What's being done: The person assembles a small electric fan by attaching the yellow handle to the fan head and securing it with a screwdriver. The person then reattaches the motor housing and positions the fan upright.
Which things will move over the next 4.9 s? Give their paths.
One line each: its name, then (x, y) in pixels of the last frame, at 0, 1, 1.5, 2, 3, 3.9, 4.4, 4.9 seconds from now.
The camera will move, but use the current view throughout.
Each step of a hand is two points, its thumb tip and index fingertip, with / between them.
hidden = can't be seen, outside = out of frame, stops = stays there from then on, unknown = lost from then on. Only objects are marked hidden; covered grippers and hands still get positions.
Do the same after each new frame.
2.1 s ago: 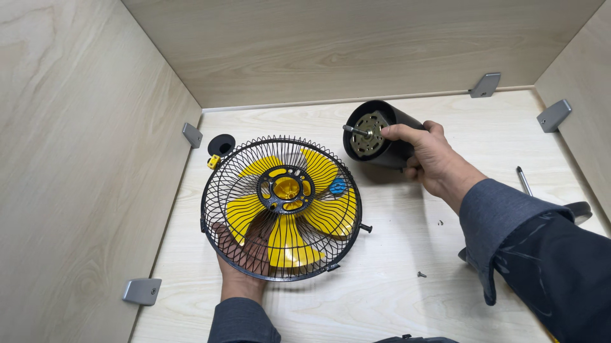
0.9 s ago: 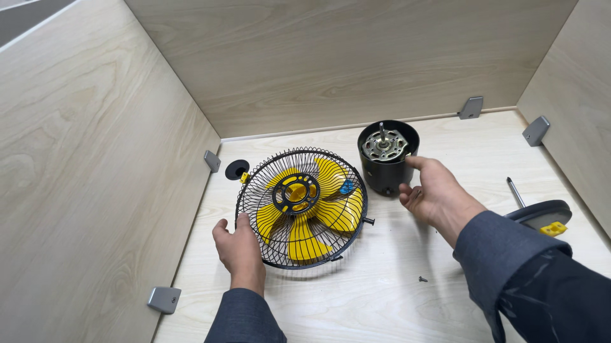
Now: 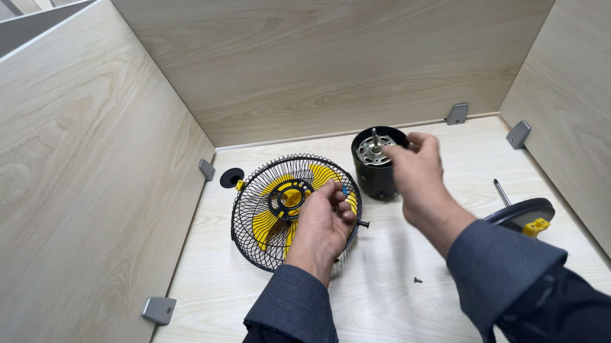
black wire fan cage with yellow blades: (289, 212) (289, 212) (289, 212) (289, 212) (295, 200) (318, 204) (323, 194) (330, 191)
black motor housing: (378, 164) (368, 115) (327, 162) (319, 156) (295, 160) (322, 148) stops
left hand: (332, 178)/(340, 185) (355, 130)/(372, 145) (299, 179)/(306, 192) (320, 200)/(316, 180) (308, 199)/(315, 200) (270, 216)/(283, 232) (287, 206)/(271, 223) (364, 266)/(360, 267)
right hand: (382, 149)/(407, 137) (411, 100)/(410, 99) (343, 134)/(339, 148) (311, 144)/(342, 119) (287, 180)/(295, 118) (333, 182)/(350, 156) (359, 181)/(370, 165) (420, 278)/(424, 242)

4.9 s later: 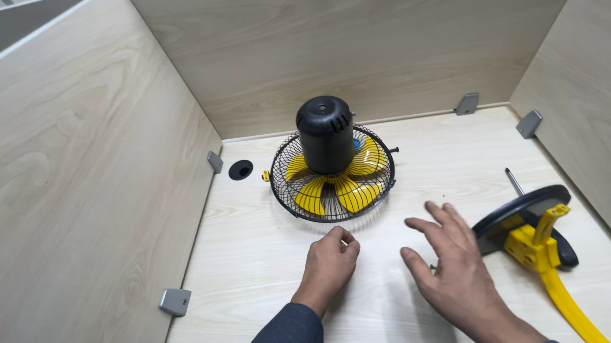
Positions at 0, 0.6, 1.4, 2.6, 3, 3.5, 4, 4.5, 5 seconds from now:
yellow curved handle with round black base: (533, 248) (525, 240) (502, 205) (357, 104) (358, 103) (361, 103) (368, 106) stops
left hand: (354, 242)/(350, 244) (387, 267)/(384, 264) (598, 67)/(547, 56) (246, 175)/(238, 163) (257, 173)/(251, 161) (256, 174)/(255, 168) (258, 174)/(256, 168) (260, 170)/(259, 163) (264, 173)/(262, 164)
right hand: (405, 251)/(410, 219) (544, 294)/(562, 275) (521, 180)/(494, 157) (286, 89)/(266, 85) (288, 85)/(268, 82) (298, 86)/(278, 83) (304, 86)/(288, 84) (311, 88)/(295, 83) (360, 104)/(348, 82)

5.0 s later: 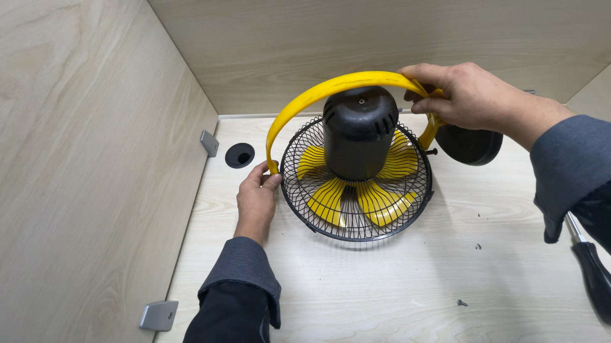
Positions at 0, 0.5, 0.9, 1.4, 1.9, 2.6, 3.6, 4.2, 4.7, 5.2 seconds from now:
black wire fan cage with yellow blades: (355, 187) (355, 187) (354, 190) (357, 185) (355, 185) (369, 173) (367, 173) (362, 179) stops
yellow curved handle with round black base: (435, 112) (436, 118) (438, 123) (442, 113) (451, 113) (468, 89) (458, 90) (449, 94) stops
black-handled screwdriver: (583, 249) (583, 249) (583, 249) (583, 249) (583, 249) (583, 249) (583, 249) (583, 249) (582, 250) (472, 265)
left hand: (279, 177)/(275, 164) (279, 177)/(276, 165) (279, 173)/(276, 163) (282, 172)/(279, 160) (279, 174)/(276, 162) (291, 157)/(285, 146) (288, 149)/(284, 146) (310, 233)/(307, 237) (333, 266)/(331, 265) (387, 280)/(380, 275)
right hand: (413, 108)/(399, 76) (417, 114)/(403, 79) (415, 121)/(400, 81) (418, 124)/(408, 77) (454, 139)/(470, 105) (396, 229)/(430, 175) (397, 225)/(428, 179) (408, 257)/(431, 219) (571, 271)/(596, 246) (475, 279)/(481, 256)

